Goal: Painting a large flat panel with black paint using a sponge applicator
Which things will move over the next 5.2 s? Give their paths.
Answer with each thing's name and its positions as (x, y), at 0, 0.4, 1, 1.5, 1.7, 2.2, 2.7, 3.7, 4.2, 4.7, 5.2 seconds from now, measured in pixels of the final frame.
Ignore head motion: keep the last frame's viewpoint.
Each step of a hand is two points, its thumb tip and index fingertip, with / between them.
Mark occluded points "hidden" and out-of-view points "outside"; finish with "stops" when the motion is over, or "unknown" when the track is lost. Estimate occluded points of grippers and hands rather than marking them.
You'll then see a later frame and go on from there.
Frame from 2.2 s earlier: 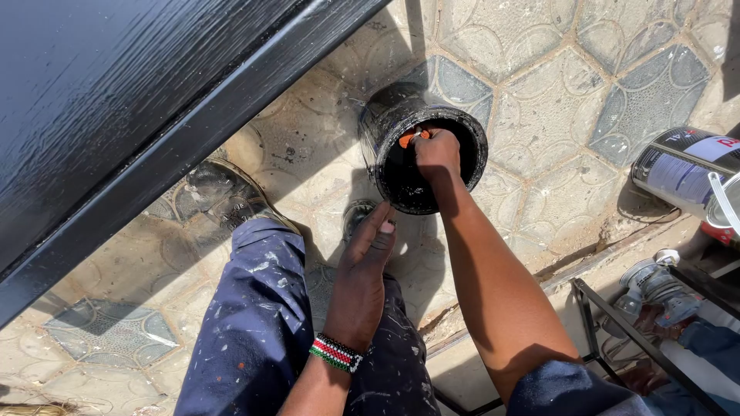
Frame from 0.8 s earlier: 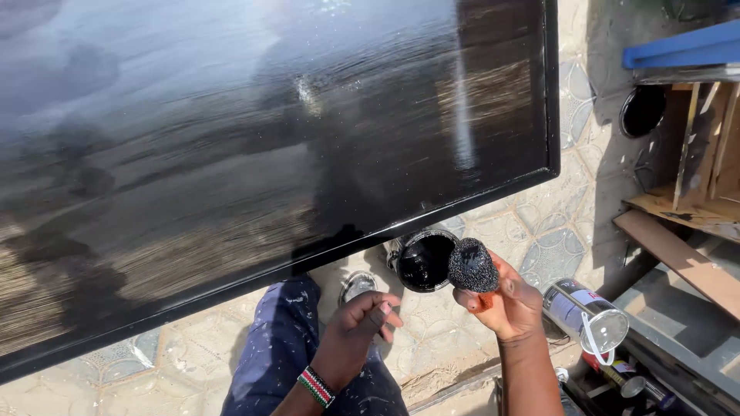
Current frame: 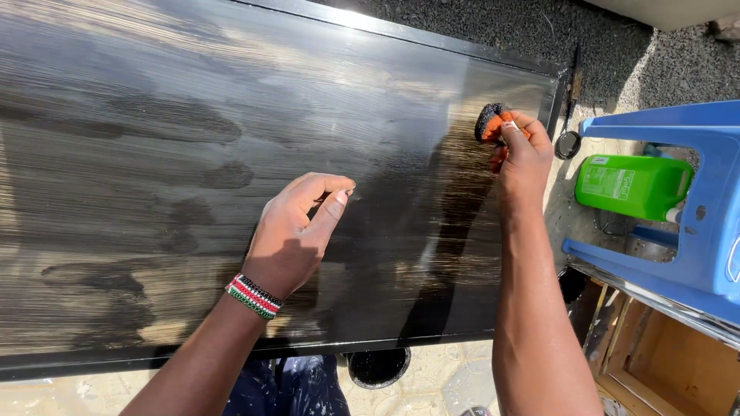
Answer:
orange sponge applicator with black tip: (493, 125) (401, 110) (398, 88) (389, 77) (503, 88) (445, 67) (327, 41) (428, 127) (429, 353) (426, 312) (367, 322)
open can of black paint: (378, 365) (378, 365) (378, 365) (378, 365) (378, 365) (378, 365) (378, 365) (378, 365) (378, 365) (401, 297) (341, 316)
left hand: (338, 193)/(353, 186) (302, 164)/(308, 145) (344, 162)/(347, 125) (342, 173)/(345, 133) (341, 172)/(342, 134) (336, 177)/(331, 138) (336, 174)/(320, 159) (377, 146)/(368, 117) (380, 379)/(366, 388) (376, 321)/(379, 322) (333, 351)/(323, 326)
right hand: (507, 123)/(507, 116) (398, 115)/(398, 105) (396, 96)/(395, 87) (390, 82)/(387, 78) (510, 92)/(507, 85) (448, 73)/(446, 66) (328, 47)/(330, 41) (424, 117)/(427, 117) (439, 349)/(435, 352) (434, 308)/(433, 314) (375, 317)/(376, 323)

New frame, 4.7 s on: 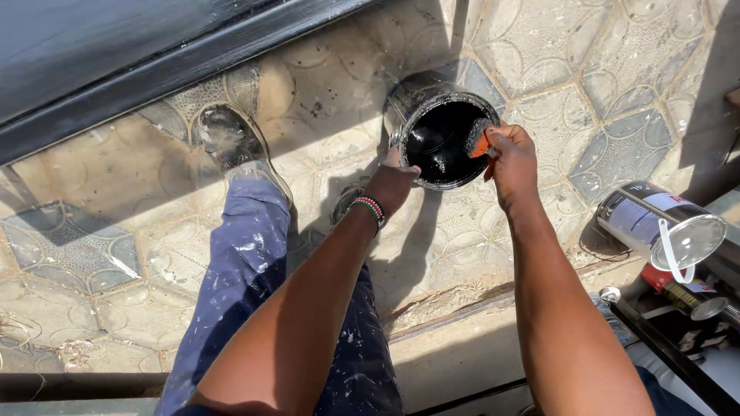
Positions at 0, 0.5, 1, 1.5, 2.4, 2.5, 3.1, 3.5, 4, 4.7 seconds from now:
orange sponge applicator with black tip: (480, 140) (394, 180) (375, 178) (341, 184) (343, 179) (337, 187) (330, 189) (330, 198) (273, 278) (137, 43)
open can of black paint: (443, 133) (356, 183) (357, 176) (372, 168) stops
left hand: (409, 175)/(416, 176) (345, 229)/(331, 200) (315, 234)/(306, 207) (309, 280)/(310, 248) (287, 243)/(289, 220) (284, 245)/(287, 222) (270, 242)/(280, 224) (265, 243)/(279, 229) (187, 325)/(212, 349) outside
right hand: (493, 129)/(492, 139) (403, 170)/(407, 177) (379, 167)/(385, 173) (350, 175)/(353, 183) (345, 172)/(344, 167) (341, 183)/(338, 173) (333, 183)/(336, 181) (333, 190)/(336, 188) (288, 275)/(263, 253) (138, 58)/(143, 52)

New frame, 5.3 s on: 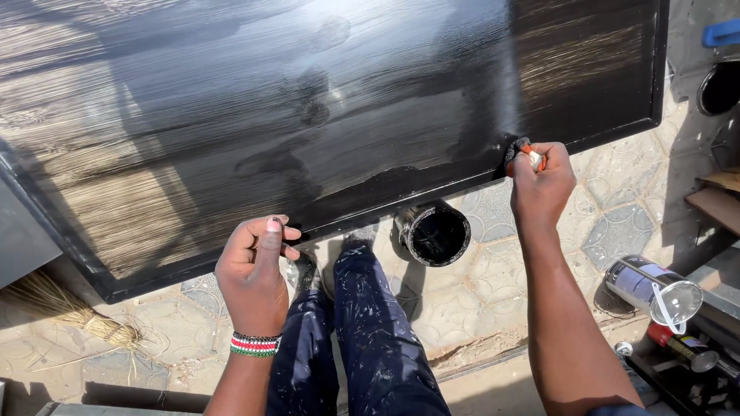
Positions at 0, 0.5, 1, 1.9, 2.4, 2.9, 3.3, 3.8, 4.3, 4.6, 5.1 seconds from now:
orange sponge applicator with black tip: (521, 154) (436, 177) (464, 161) (519, 129) (428, 129) (301, 148) (404, 115) (388, 260) (436, 225) (428, 221) (429, 240)
left hand: (272, 219)/(286, 222) (266, 177)/(282, 187) (261, 175)/(278, 185) (270, 192)/(286, 200) (242, 185)/(260, 192) (251, 177)/(269, 187) (257, 194)/(276, 198) (336, 275)/(333, 305) (426, 260)/(426, 250) (426, 252)/(425, 245) (402, 248)/(406, 246)
right hand: (524, 160)/(524, 153) (441, 179)/(436, 179) (273, 217)/(282, 222) (525, 131)/(524, 125) (432, 131)/(430, 129) (304, 156)/(301, 150) (401, 115)/(403, 109) (392, 259)/(392, 253) (436, 229)/(439, 220) (433, 222)/(432, 224) (433, 238)/(433, 231)

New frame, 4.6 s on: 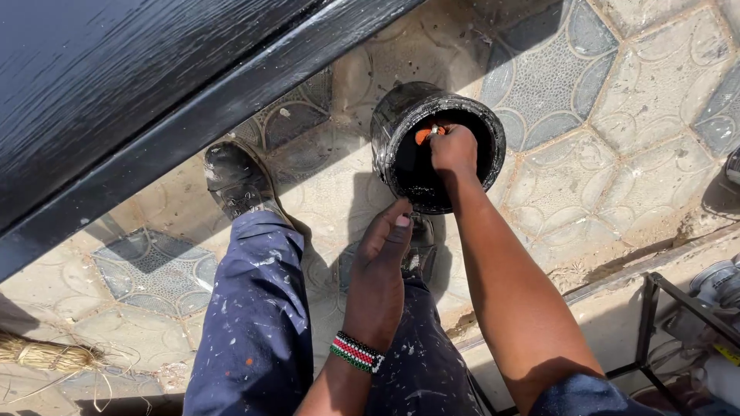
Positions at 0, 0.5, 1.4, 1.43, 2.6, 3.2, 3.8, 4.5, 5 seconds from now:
orange sponge applicator with black tip: (428, 134) (425, 172) (437, 231) (440, 251) hidden hidden hidden hidden hidden
left hand: (401, 218)/(406, 194) (358, 212)/(372, 200) (305, 275)/(328, 263) (296, 290)/(321, 276) unknown
right hand: (436, 135)/(436, 138) (432, 168)/(431, 153) (448, 212)/(422, 197) (447, 220)/(415, 204) unknown

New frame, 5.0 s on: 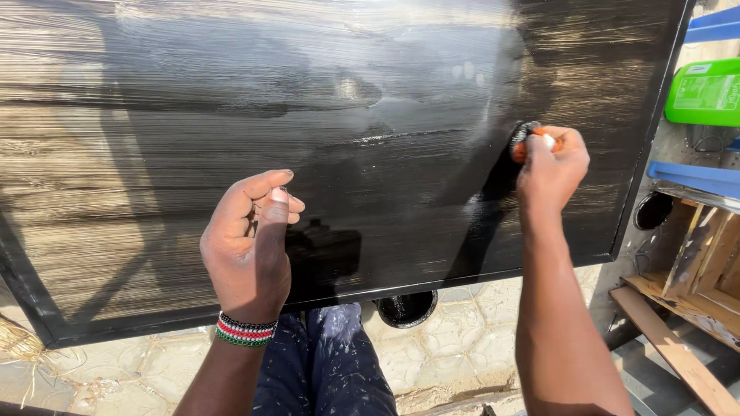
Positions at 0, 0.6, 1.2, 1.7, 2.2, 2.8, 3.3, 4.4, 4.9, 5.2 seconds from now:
orange sponge applicator with black tip: (528, 141) (507, 119) (471, 103) (392, 290) (404, 319) (389, 260) (400, 283) (428, 349) (414, 144) (423, 125)
left hand: (279, 200)/(284, 179) (260, 190)/(268, 173) (215, 189)/(248, 185) (333, 325)/(338, 348) (375, 348)/(377, 337) (398, 312)/(388, 296) (382, 306)/(378, 294) (365, 363)/(368, 375) (239, 266)/(257, 252) (242, 268)/(254, 252)
right hand: (535, 141)/(537, 133) (514, 116)/(516, 108) (472, 98)/(478, 87) (397, 290)/(402, 275) (406, 320)/(402, 317) (394, 264)/(394, 266) (404, 284)/(406, 277) (438, 341)/(427, 330) (419, 134)/(426, 135) (421, 128)/(421, 121)

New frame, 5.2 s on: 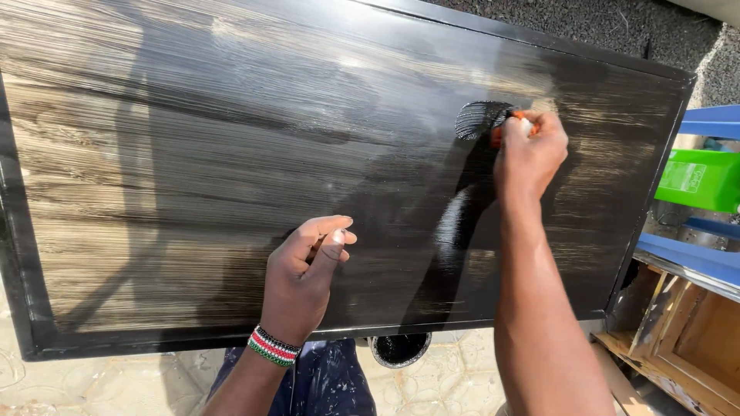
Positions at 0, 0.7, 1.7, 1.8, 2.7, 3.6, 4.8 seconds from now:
orange sponge applicator with black tip: (508, 125) (370, 154) (363, 95) (387, 104) (511, 106) (452, 371) (430, 375)
open can of black paint: (400, 348) (400, 348) (400, 348) (400, 348) (400, 348) (400, 348) (416, 305)
left hand: (341, 234)/(350, 221) (363, 205)/(368, 193) (355, 185)/(365, 180) (358, 190)/(370, 186) (326, 197)/(342, 189) (402, 383)/(405, 375) (391, 322)/(388, 317)
right hand: (506, 128)/(505, 121) (372, 161)/(376, 152) (360, 101)/(357, 95) (389, 107)/(385, 100) (517, 98)/(517, 92) (467, 369)/(458, 367) (432, 380)/(433, 380)

